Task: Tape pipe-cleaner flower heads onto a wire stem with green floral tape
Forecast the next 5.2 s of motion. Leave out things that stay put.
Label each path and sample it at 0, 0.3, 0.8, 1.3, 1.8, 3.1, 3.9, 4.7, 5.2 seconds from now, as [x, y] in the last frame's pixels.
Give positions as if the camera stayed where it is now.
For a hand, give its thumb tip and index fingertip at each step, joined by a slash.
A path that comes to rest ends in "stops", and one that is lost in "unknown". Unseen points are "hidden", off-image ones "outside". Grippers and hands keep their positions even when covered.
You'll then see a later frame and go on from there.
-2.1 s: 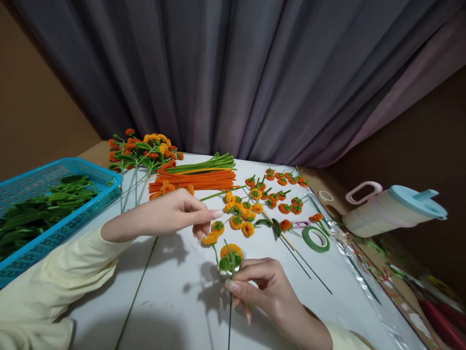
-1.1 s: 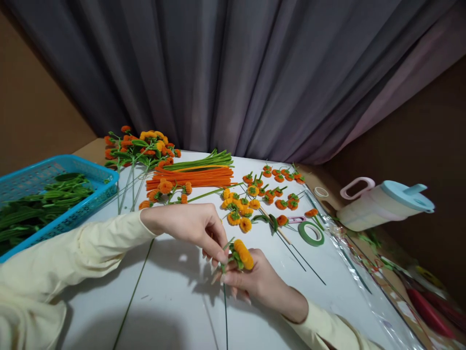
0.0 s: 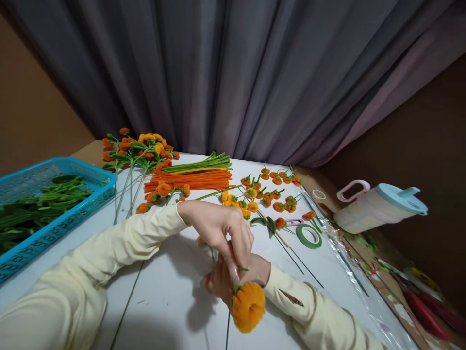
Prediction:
wire stem with yellow flowers and buds: [232, 284] [235, 274] [228, 263] [228, 266] [229, 270] [228, 270] [227, 273] [232, 274] [233, 280]
left hand: [259, 288]/[233, 286] [249, 264]/[248, 255] [237, 226]/[231, 244] [237, 261]/[225, 260] [232, 268]/[228, 263] [236, 268]/[230, 260] [232, 270]/[223, 272] [241, 271]/[230, 277] [241, 270]/[237, 298]
right hand: [202, 282]/[223, 278] [239, 281]/[243, 292] [224, 263]/[223, 278] [222, 271]/[219, 276] [224, 275]/[225, 279] [223, 276]/[226, 287] [224, 285]/[217, 282] [232, 281]/[225, 281] [237, 299]/[231, 297]

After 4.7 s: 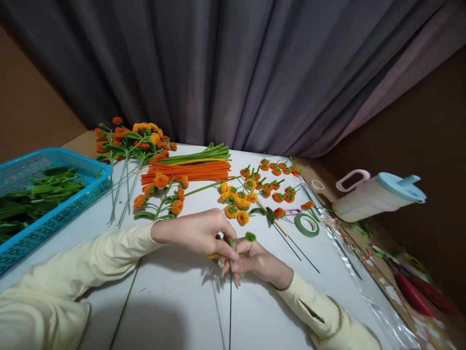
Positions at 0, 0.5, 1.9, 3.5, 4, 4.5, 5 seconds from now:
wire stem with yellow flowers and buds: [232, 262] [233, 268] [232, 268] [215, 257] [213, 249] [207, 251] [208, 252]
left hand: [240, 259]/[229, 266] [240, 259]/[237, 285] [241, 250]/[237, 258] [225, 258]/[216, 261] [223, 253]/[215, 256] [214, 254]/[205, 262] [214, 255]/[205, 263]
right hand: [231, 269]/[224, 269] [236, 286]/[231, 284] [229, 274]/[228, 278] [212, 265]/[211, 268] [285, 194]/[259, 181] [223, 213]/[228, 217] [229, 208]/[228, 211]

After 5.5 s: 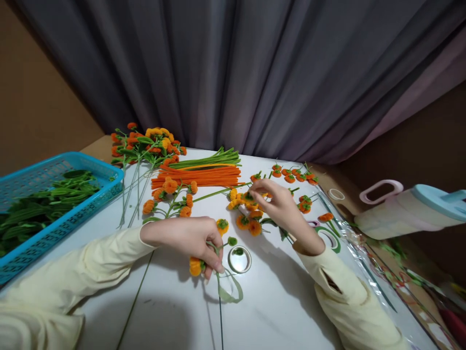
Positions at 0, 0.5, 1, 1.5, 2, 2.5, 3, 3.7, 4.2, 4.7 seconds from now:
yellow pipe-cleaner flower head: [254, 197] [289, 192] [309, 214] [284, 227] [264, 238] [254, 238] [252, 238] [247, 239] [248, 231] [247, 239]
left hand: [225, 271]/[216, 275] [227, 270]/[223, 271] [239, 261]/[227, 270] [239, 258]/[225, 264] [245, 248]/[229, 254] [242, 247]/[225, 256] [241, 249]/[226, 256] [241, 253]/[230, 257] stops
right hand: [253, 192]/[250, 194] [286, 170]/[285, 173] [297, 193]/[287, 187] [271, 273]/[254, 287] [258, 249]/[252, 238] [244, 245]/[250, 234] [242, 247]/[247, 235] [240, 256]/[242, 234] [240, 238]/[245, 224] [237, 246]/[246, 233]

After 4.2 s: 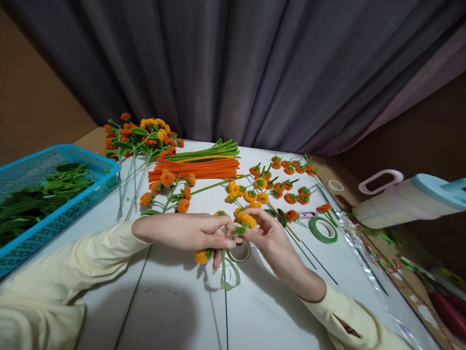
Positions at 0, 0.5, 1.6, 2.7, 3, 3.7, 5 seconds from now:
yellow pipe-cleaner flower head: [246, 222] [246, 230] [248, 241] [243, 236] [241, 238] [245, 232] hidden
left hand: [239, 245]/[227, 248] [239, 243]/[229, 246] [241, 237]/[228, 249] [235, 238]/[241, 249] [236, 237]/[239, 249] [237, 234]/[241, 248] [241, 248]/[227, 263]
right hand: [239, 229]/[243, 215] [236, 237]/[244, 224] [249, 246]/[251, 241] [252, 242]/[246, 233] [249, 242]/[243, 236] [254, 241]/[250, 233] [258, 257]/[245, 267]

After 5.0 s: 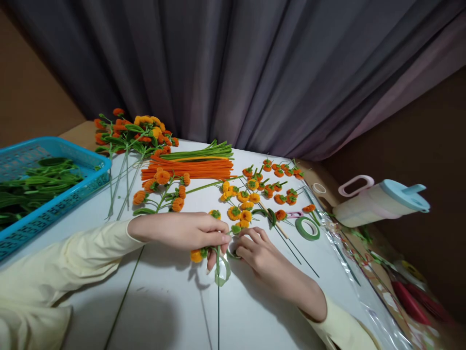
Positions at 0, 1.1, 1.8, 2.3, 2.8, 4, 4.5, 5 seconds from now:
green floral tape roll: [234, 250] [259, 303] stops
yellow pipe-cleaner flower head: hidden [243, 229] [245, 232] [245, 239] [234, 236] [233, 236] [239, 233] [232, 236]
right hand: [250, 253]/[238, 263] [225, 280]/[219, 281] [253, 234]/[240, 235] [255, 252]/[252, 241] [248, 248]/[244, 239] [250, 249]/[240, 239] [254, 247]/[249, 236] [250, 249]/[239, 239]

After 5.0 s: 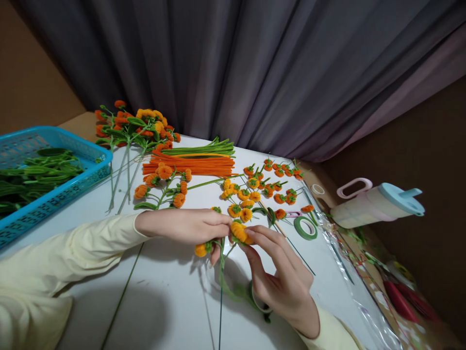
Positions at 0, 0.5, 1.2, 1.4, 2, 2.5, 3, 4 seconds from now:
wire stem with yellow flowers and buds: [222, 253] [222, 254] [222, 258] [222, 260] [223, 261] [221, 261] [222, 262] [223, 265]
green floral tape roll: [261, 299] [261, 299] [261, 299] [261, 298] [262, 296] [263, 294] [328, 268] [265, 282]
yellow pipe-cleaner flower head: [239, 231] [231, 240] [233, 241] [233, 241] [234, 241] [232, 241] [234, 245] [237, 247]
left hand: [233, 232]/[229, 247] [247, 220]/[233, 251] [246, 246]/[228, 246] [246, 245]/[225, 247] [246, 240]/[225, 248] [244, 241]/[219, 246] [246, 244]/[221, 246] [247, 246]/[220, 247]
right hand: [253, 245]/[244, 235] [251, 255]/[236, 244] [250, 254]/[248, 242] [228, 296]/[233, 296] [231, 294]/[227, 299] [272, 287]/[255, 269] [337, 280]/[342, 254] [282, 284]/[257, 264]

